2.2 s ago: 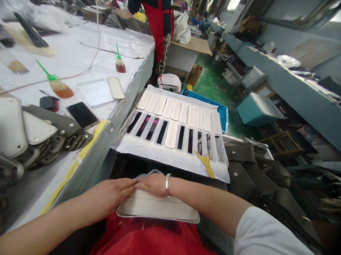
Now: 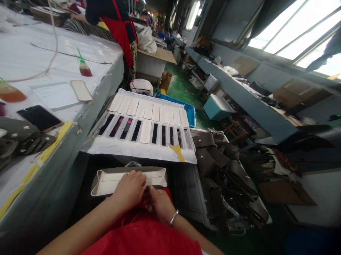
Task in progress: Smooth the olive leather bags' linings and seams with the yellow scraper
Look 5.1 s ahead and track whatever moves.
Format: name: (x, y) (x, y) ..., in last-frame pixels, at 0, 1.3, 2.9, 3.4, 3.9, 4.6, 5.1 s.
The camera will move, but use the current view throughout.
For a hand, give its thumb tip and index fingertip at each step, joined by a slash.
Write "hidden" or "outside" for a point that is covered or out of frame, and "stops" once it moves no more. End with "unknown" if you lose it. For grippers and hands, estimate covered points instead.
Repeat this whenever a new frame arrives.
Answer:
olive leather bag with cream lining: (128, 181) (127, 179) (146, 182) (132, 182) stops
yellow scraper: (177, 151) (177, 151) (177, 151) (176, 151) (175, 150) (173, 171) (173, 173)
left hand: (143, 185)/(142, 186) (98, 191)/(95, 191) (142, 190)/(151, 171) (151, 188)/(156, 169) (157, 191)/(159, 171) (159, 190)/(159, 169) (158, 191)/(160, 164)
right hand: (150, 183)/(143, 200) (123, 181)/(115, 200) (185, 160)/(183, 163) unknown

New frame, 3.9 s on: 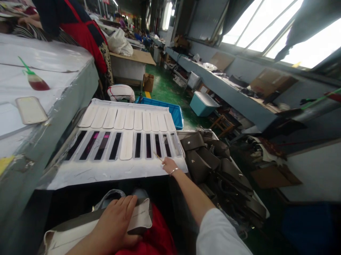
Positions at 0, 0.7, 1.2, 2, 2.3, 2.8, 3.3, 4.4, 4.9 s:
olive leather bag with cream lining: (97, 229) (93, 236) (93, 236) (97, 229) (104, 220) (105, 219) (103, 225) (99, 243) (94, 243)
yellow scraper: (161, 161) (158, 191) (158, 193) (159, 196) (158, 197) (157, 195) (158, 199) (172, 208) (166, 238)
left hand: (133, 234)/(137, 201) (135, 232)/(135, 201) (135, 233)/(137, 192) (138, 224)/(138, 186) (140, 184)/(144, 194) (138, 186)/(139, 202) (140, 193)/(146, 204) (133, 237)/(142, 197) (143, 230)/(144, 200)
right hand: (162, 166)/(163, 162) (136, 186)/(145, 189) (136, 186)/(143, 190) (138, 187)/(145, 192) (142, 183)/(147, 188) (135, 187)/(140, 186) (136, 190)/(141, 191) (171, 193)/(171, 203) (171, 227)/(165, 239)

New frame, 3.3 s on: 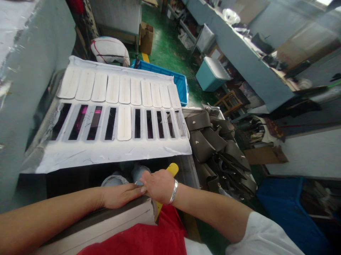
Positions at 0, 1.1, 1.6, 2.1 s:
olive leather bag with cream lining: (104, 225) (100, 249) (96, 245) (92, 243)
yellow scraper: (164, 186) (182, 199) (174, 222) (187, 241)
left hand: (146, 188)/(152, 196) (141, 240)/(148, 190) (151, 222)/(151, 192) (145, 217)/(151, 192)
right hand: (140, 182)/(145, 180) (180, 182)/(178, 190) (177, 209)/(170, 218) (183, 244)/(175, 224)

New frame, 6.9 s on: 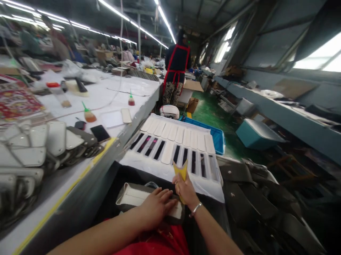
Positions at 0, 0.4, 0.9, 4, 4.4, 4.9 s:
olive leather bag with cream lining: (144, 199) (149, 200) (145, 197) (147, 191) (145, 186) (145, 190)
yellow scraper: (181, 176) (150, 178) (129, 173) (131, 172) (135, 173) (140, 178)
left hand: (168, 230)/(175, 199) (113, 180)/(126, 179) (106, 182)/(130, 183) (117, 186)/(125, 191) (121, 180)/(128, 180) (120, 184)/(126, 178)
right hand: (176, 173)/(173, 176) (151, 181)/(150, 177) (114, 174)/(125, 173) (114, 178)/(123, 179) (120, 177)/(126, 180) (124, 176)/(132, 181)

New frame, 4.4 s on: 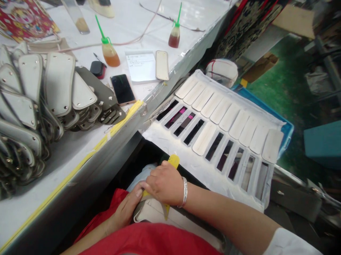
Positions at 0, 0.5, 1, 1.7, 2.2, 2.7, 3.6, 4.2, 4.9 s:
olive leather bag with cream lining: (178, 220) (178, 233) (171, 234) (171, 240) (165, 232) (158, 224) (152, 225) (151, 223) (150, 227)
yellow scraper: (164, 183) (171, 198) (176, 188) (187, 212) (182, 232) (175, 233) (172, 238) (167, 238) (168, 241)
left hand: (142, 190)/(153, 185) (141, 198)/(150, 182) (140, 194)/(150, 186) (142, 197)/(153, 190) (142, 204)/(147, 189) (140, 202)/(146, 190) (143, 198)/(150, 191) (142, 196)/(149, 191) (142, 201)/(148, 194)
right hand: (141, 186)/(150, 186) (148, 188)/(158, 191) (156, 181)/(170, 182) (165, 195)/(175, 199) (165, 206)/(176, 209) (157, 205)/(166, 207) (157, 204)/(165, 211) (155, 206)/(163, 210) (151, 210)/(163, 211)

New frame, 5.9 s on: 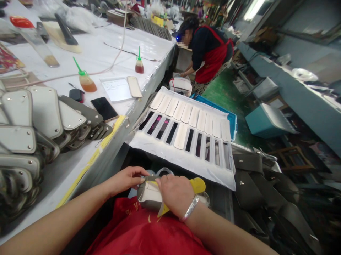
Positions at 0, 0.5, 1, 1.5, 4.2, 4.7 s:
olive leather bag with cream lining: (158, 196) (156, 195) (154, 196) (156, 198) (150, 198) (136, 203)
yellow scraper: (174, 194) (173, 194) (170, 198) (172, 201) hidden (128, 159)
left hand: (147, 181)/(150, 178) (146, 179)/(149, 178) (146, 181)/(150, 179) (148, 183)/(151, 180) (137, 180)/(144, 174) (114, 153)/(126, 144)

